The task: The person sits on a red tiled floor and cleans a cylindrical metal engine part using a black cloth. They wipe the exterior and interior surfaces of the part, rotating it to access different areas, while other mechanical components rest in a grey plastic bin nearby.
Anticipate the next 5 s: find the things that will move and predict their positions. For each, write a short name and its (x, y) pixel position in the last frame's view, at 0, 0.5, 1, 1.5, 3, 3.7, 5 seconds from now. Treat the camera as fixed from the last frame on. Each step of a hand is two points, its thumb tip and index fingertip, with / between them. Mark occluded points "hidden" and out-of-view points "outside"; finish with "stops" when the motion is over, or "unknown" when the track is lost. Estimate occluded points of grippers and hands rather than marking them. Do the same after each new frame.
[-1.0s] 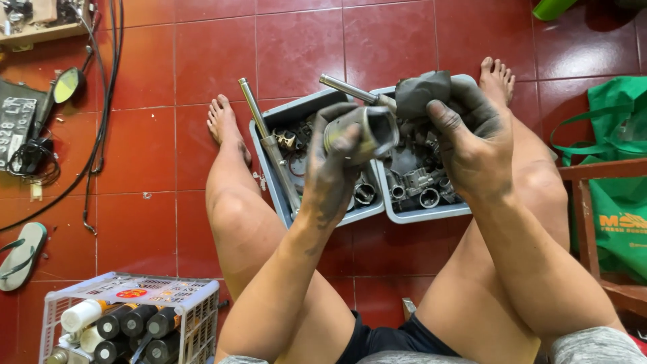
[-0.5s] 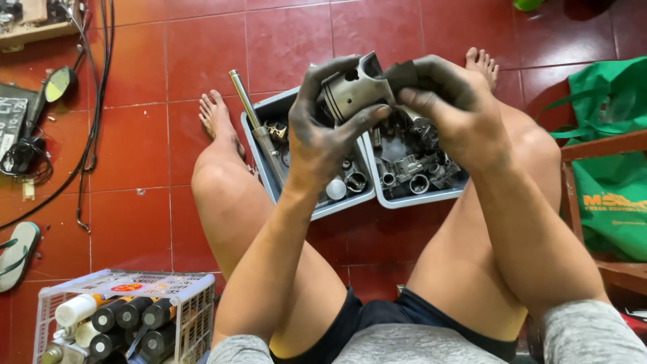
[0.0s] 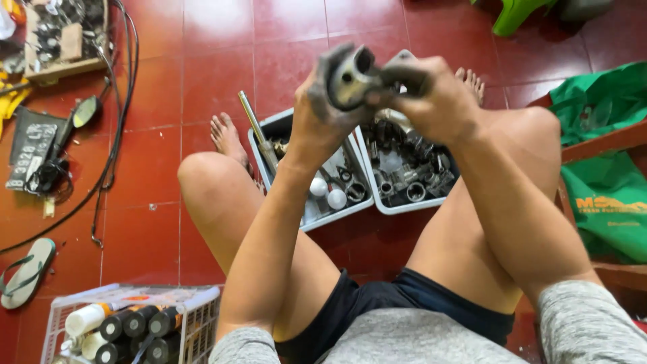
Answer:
grey metal piston: (352, 79) (354, 93) (354, 83) (343, 77) (331, 64) (306, 63) (363, 55)
black abrasive cloth: (390, 81) (368, 96) (372, 95) (352, 94) hidden hidden (397, 59)
left hand: (379, 111)/(349, 47) (374, 112)/(356, 69) (379, 101)/(359, 53) (364, 87)/(353, 44) (309, 45)/(342, 48) (273, 57)/(311, 49) (349, 48)/(331, 63)
right hand: (369, 103)/(369, 87) (363, 115)/(364, 98) (366, 99)/(359, 97) (366, 97)/(353, 100) (357, 66)/(340, 35) (330, 107)/(307, 84) (360, 79)/(362, 36)

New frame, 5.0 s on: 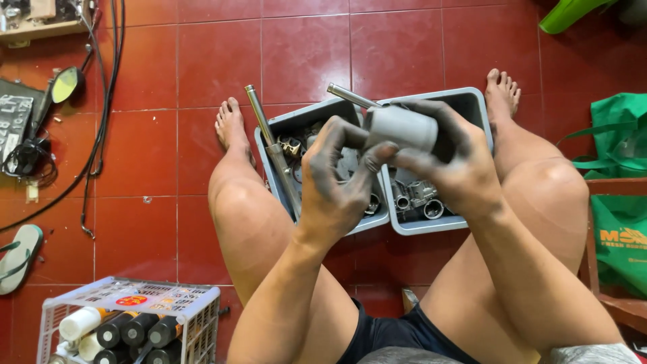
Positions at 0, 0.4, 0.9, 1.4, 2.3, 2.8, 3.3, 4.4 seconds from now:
grey metal piston: (401, 132) (409, 145) (409, 143) (395, 125) (357, 116) (360, 119) (365, 130) (368, 121)
black abrasive cloth: (443, 144) (458, 137) (458, 140) (452, 128) (442, 108) hidden hidden (379, 166)
left hand: (393, 147)/(369, 156) (367, 167)/(392, 135) (401, 167)/(399, 132) (404, 169)/(378, 125) (319, 116)/(341, 105) (326, 122)/(355, 112) (345, 128)/(374, 118) (327, 121)/(363, 110)
right hand: (397, 161)/(401, 107) (423, 158)/(401, 125) (417, 156)/(411, 113) (419, 137)/(403, 113) (466, 102)/(468, 74) (369, 171)/(367, 132) (356, 175)/(369, 113) (382, 172)/(379, 163)

